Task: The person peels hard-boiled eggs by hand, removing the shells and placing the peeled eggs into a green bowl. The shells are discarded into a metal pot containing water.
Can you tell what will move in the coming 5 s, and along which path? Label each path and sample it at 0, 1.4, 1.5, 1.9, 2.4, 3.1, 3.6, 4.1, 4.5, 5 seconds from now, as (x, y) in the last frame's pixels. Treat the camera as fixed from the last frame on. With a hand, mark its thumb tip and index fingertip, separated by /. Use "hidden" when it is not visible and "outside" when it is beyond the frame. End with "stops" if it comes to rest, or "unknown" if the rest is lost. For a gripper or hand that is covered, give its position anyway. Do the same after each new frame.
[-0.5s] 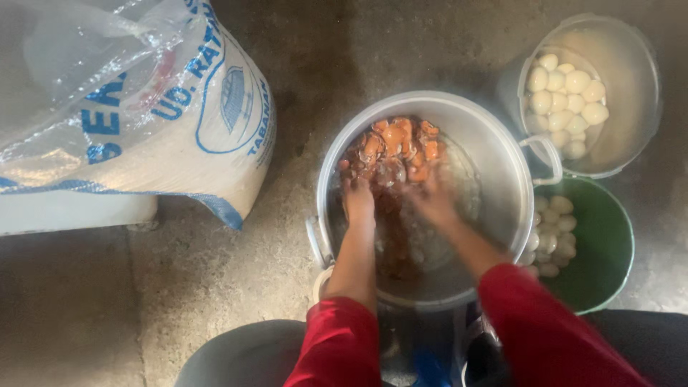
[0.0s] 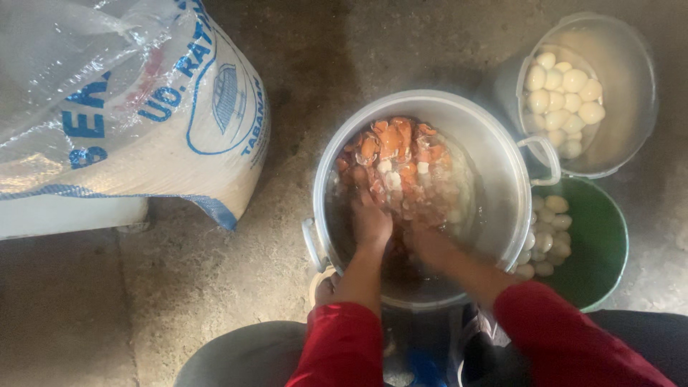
pile of broken brown eggshells: (396, 183) (402, 198) (407, 205) (416, 226) (408, 213) (407, 211) (411, 211) (399, 205) (404, 212) (413, 212)
left hand: (387, 209)/(357, 177) (395, 200)/(388, 193) (387, 201)/(382, 175) (410, 174)/(409, 165) (374, 184)/(374, 175) (351, 169)/(359, 153) (402, 177)/(384, 140) (480, 235)/(472, 197) (493, 277)/(505, 237) (543, 274)/(555, 264)
right hand: (409, 240)/(412, 236) (410, 223)/(409, 201) (417, 222)/(419, 203) (462, 198)/(446, 184) (430, 207)/(429, 199) (409, 235)/(405, 239) (410, 255)/(417, 248) (520, 285)/(504, 266) (617, 245)/(599, 224) (528, 255)/(513, 232)

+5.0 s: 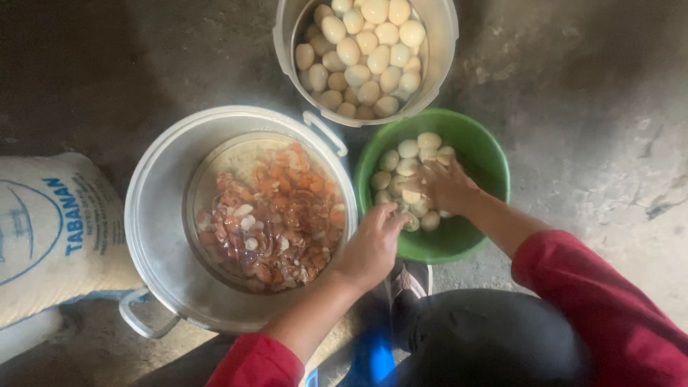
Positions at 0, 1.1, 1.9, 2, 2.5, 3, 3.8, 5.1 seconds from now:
peeled boiled egg: hidden hidden (433, 192) (436, 193) (433, 184) (441, 181) (456, 177) (435, 195)
left hand: (396, 232)/(404, 217) (396, 232)/(395, 213) (398, 259)/(399, 238) (397, 260)/(397, 238) (384, 259)/(388, 243) (384, 261)/(384, 250) (383, 258)/(389, 238) (381, 263)/(390, 234)
right hand: (424, 200)/(403, 183) (423, 193)/(423, 174) (433, 206)/(432, 187) (432, 199)/(431, 179) (422, 197)/(422, 186) (411, 191)/(415, 184) (453, 174)/(449, 173) (436, 223)/(422, 196)

